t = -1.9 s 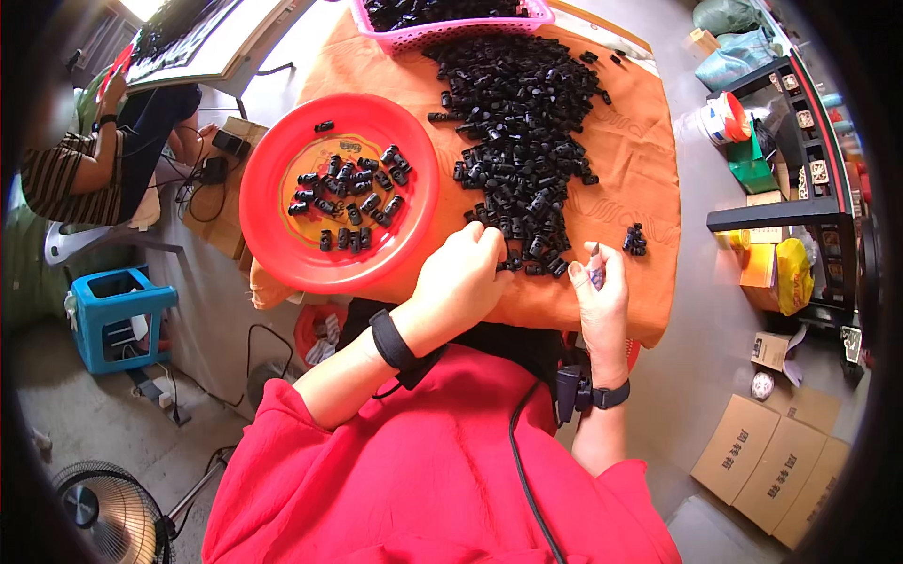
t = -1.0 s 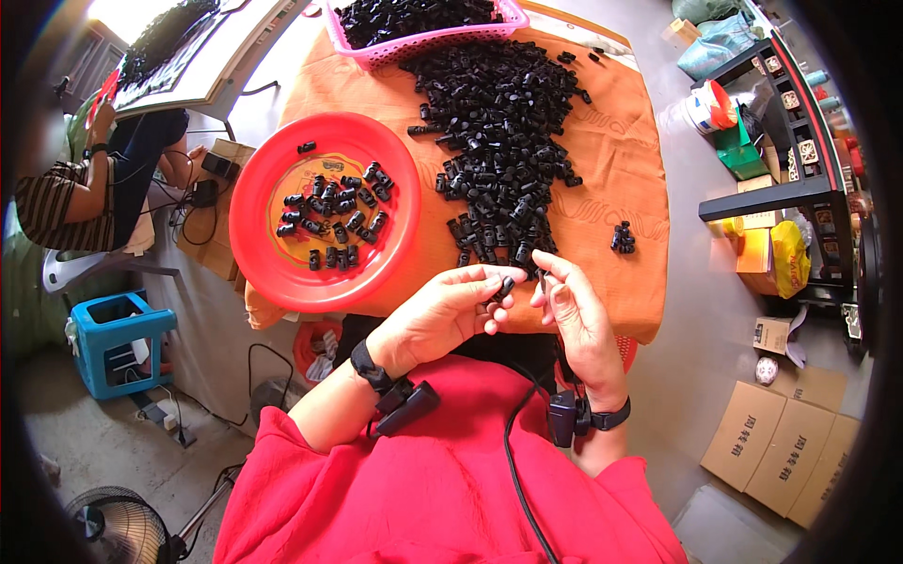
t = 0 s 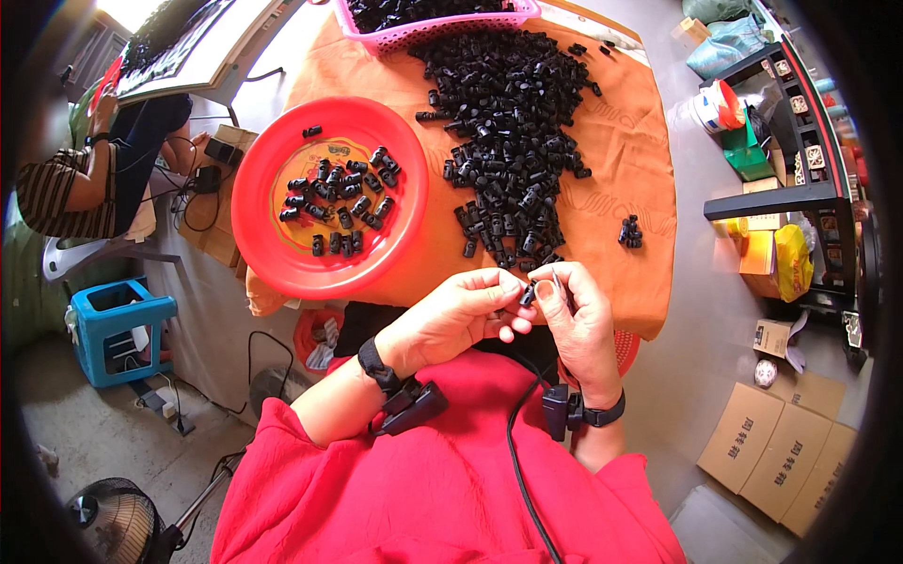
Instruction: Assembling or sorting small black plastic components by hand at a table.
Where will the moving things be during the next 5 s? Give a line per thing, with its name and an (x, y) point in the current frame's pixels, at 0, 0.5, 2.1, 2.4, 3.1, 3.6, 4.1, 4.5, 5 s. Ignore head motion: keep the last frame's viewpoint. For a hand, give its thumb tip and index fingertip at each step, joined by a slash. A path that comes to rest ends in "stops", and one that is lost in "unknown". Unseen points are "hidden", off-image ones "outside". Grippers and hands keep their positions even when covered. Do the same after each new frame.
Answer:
small metal blade: (560, 288) (559, 295) (546, 305) (547, 303) (551, 298) (548, 309) (547, 315) (543, 312) (530, 313)
small black plastic part: (528, 295) (519, 286) (506, 296) (505, 296) (503, 294) (514, 286) (509, 289) (508, 292) (501, 294)
left hand: (512, 286)/(523, 291) (501, 275)/(519, 277) (499, 274)/(510, 289) (502, 279)/(506, 290) stops
right hand: (539, 284)/(538, 280) (530, 290)/(541, 294) (513, 296)/(515, 283) (515, 291)/(513, 284) (523, 282)/(516, 280) (507, 308)/(515, 278) (509, 306)/(516, 273) (508, 307)/(515, 280) (535, 293)/(533, 282)

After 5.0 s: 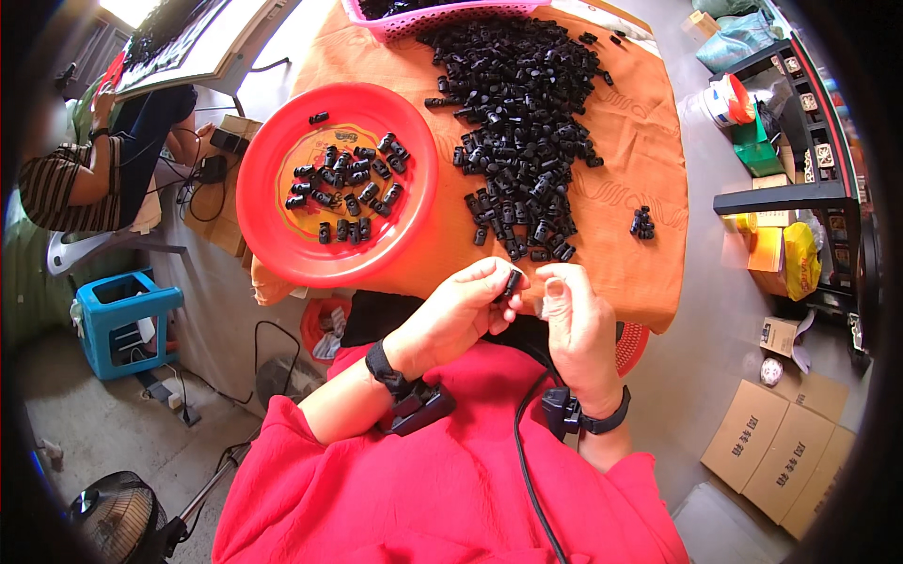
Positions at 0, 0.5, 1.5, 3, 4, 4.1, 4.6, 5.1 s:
small metal blade: (540, 303) (513, 298) (506, 298) (516, 299) (499, 302) (499, 301) (565, 268) (523, 306)
small black plastic part: (511, 283) (513, 281) (507, 284) (498, 294) (500, 289) (501, 288) (494, 296) (503, 293)
left hand: (505, 270)/(520, 282) (499, 269)/(511, 283) (497, 280)/(499, 287) (491, 280)/(498, 295) (489, 280)/(494, 294) (488, 280)/(494, 294) (492, 284)/(497, 299) (498, 280)/(509, 294)
right hand: (546, 282)/(543, 271) (530, 275)/(538, 246) (521, 273)/(526, 252) (537, 271)/(535, 252) (516, 277)/(522, 258) (516, 277)/(523, 258) (580, 249)/(578, 234) (537, 276)/(532, 263)

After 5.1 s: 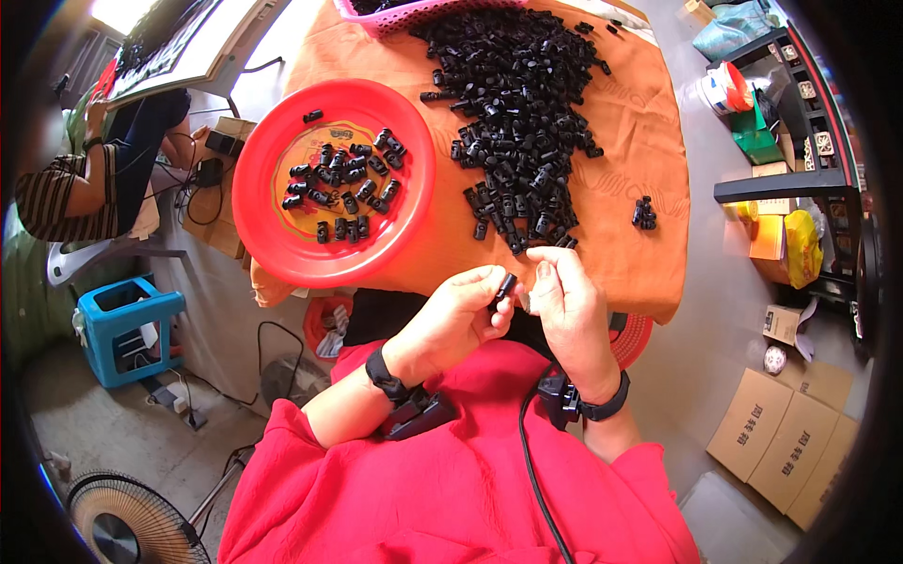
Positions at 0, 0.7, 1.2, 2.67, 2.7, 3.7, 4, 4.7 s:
small metal blade: (526, 300) (513, 313) (511, 297) (521, 307) (527, 303) (548, 285) (534, 304) (536, 310)
small black plastic part: (505, 288) (505, 290) (512, 282) (506, 287) (506, 286) (518, 264) (522, 257) (525, 259)
left hand: (501, 275)/(512, 289) (500, 269)/(511, 283) (501, 269)/(511, 283) (501, 272)/(506, 285) (497, 269)/(503, 283) (507, 250)/(492, 246) (512, 251)/(518, 258) (502, 245)/(521, 246)
right hand: (540, 269)/(534, 256) (523, 276)/(521, 280) (528, 269)/(532, 264) (520, 274)/(520, 275) (526, 269)/(526, 272) (548, 251)/(539, 241) (531, 269)/(525, 249) (531, 272)/(535, 259)

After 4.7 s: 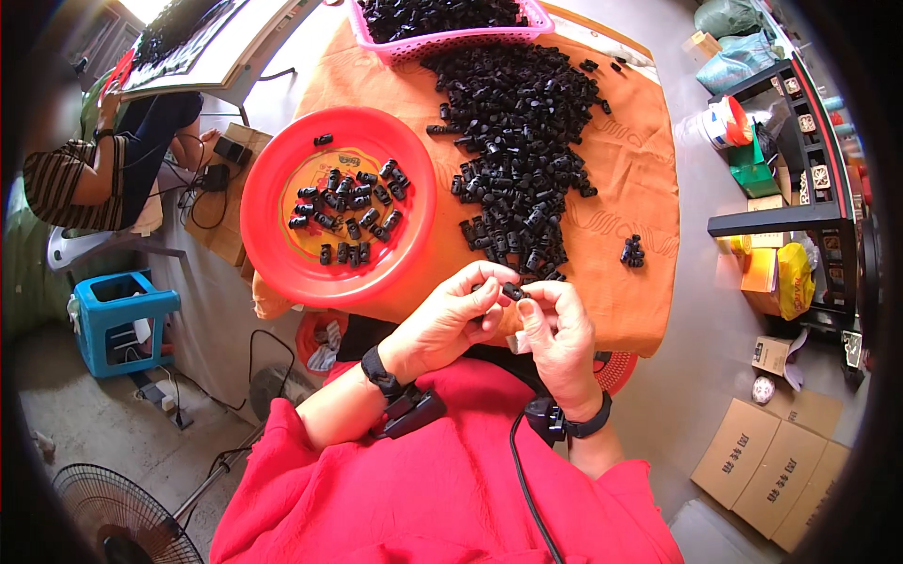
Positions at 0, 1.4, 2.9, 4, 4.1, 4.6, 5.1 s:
small metal blade: (521, 341) (504, 350) (500, 319) (489, 316) (488, 316) (484, 313) (527, 321)
small black plastic part: (514, 293) (501, 300) (503, 304) (490, 302) (489, 302) (487, 300) (483, 308)
left hand: (493, 279)/(510, 280) (493, 281)/(507, 297) (494, 290)/(504, 305) (478, 292)/(484, 307) (479, 294)/(483, 309) (483, 297)/(485, 306) (483, 297)/(487, 315)
right hand: (519, 306)/(523, 294) (498, 318)/(510, 284) (520, 289)/(522, 279) unknown

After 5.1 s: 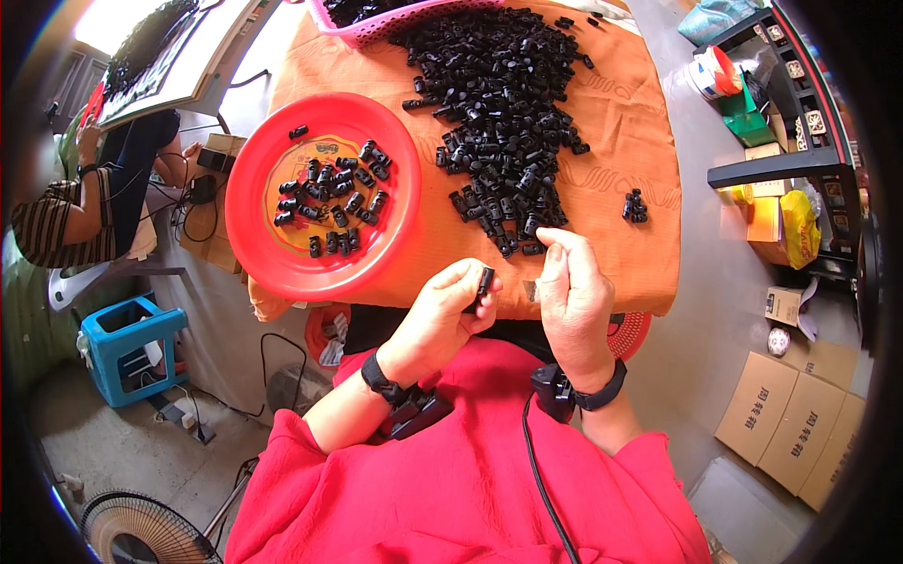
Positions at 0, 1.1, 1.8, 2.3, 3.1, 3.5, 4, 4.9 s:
small metal blade: (532, 290) (495, 295) (495, 294) (543, 261) (513, 312) (517, 305) (509, 315) (543, 293)
left hand: (483, 270)/(489, 288) (487, 268)/(494, 284) (485, 271)/(491, 284) (488, 274)/(492, 291) (488, 269)/(494, 286) (488, 267)/(501, 283) (492, 271)/(496, 285) (371, 188)/(372, 191)
right hand: (545, 254)/(542, 239) (513, 261)/(513, 247) (512, 266)/(512, 250) (561, 240)/(556, 226) (503, 274)/(505, 276) (514, 265)/(511, 271) (504, 275)/(505, 276) (541, 254)/(540, 262)

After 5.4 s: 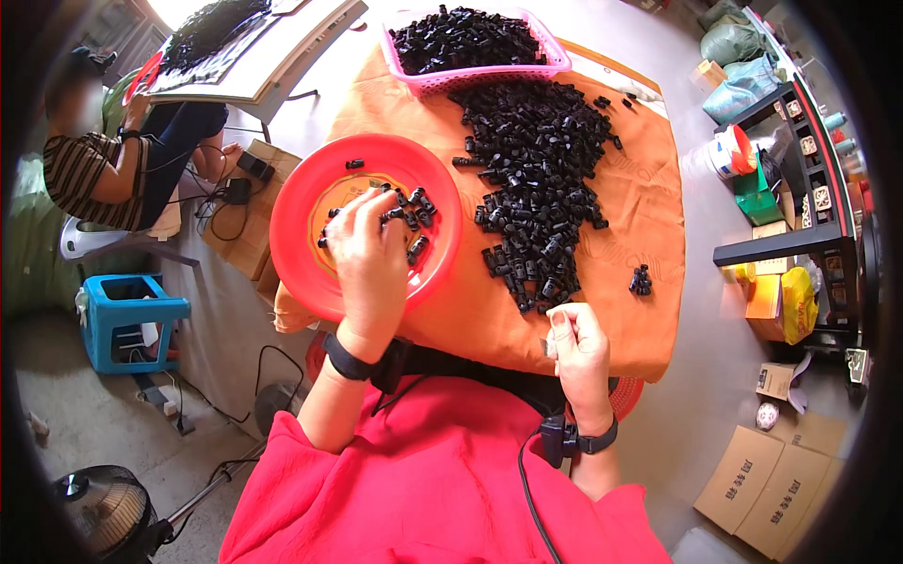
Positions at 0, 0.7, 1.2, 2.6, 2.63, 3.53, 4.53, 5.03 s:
small metal blade: (550, 347) (557, 348) (554, 347) (539, 349) (541, 349) (556, 354) (544, 369) (540, 372)
small black plastic part: hidden hidden hidden hidden hidden (526, 314) (535, 335) (532, 339)
left hand: (393, 223)/(390, 197) (517, 219)/(495, 191) (512, 256)/(499, 228) (497, 302)/(504, 269) (498, 301)/(505, 267) (515, 302)/(526, 301) (518, 334)/(529, 341) (517, 333)/(528, 343)
right hand: (557, 313)/(551, 320) (567, 318)/(561, 328) (565, 315)/(556, 323) (540, 318)/(538, 324) (542, 318)/(539, 325) (559, 323)/(552, 326) (546, 336)/(543, 334) (545, 335)/(539, 339)

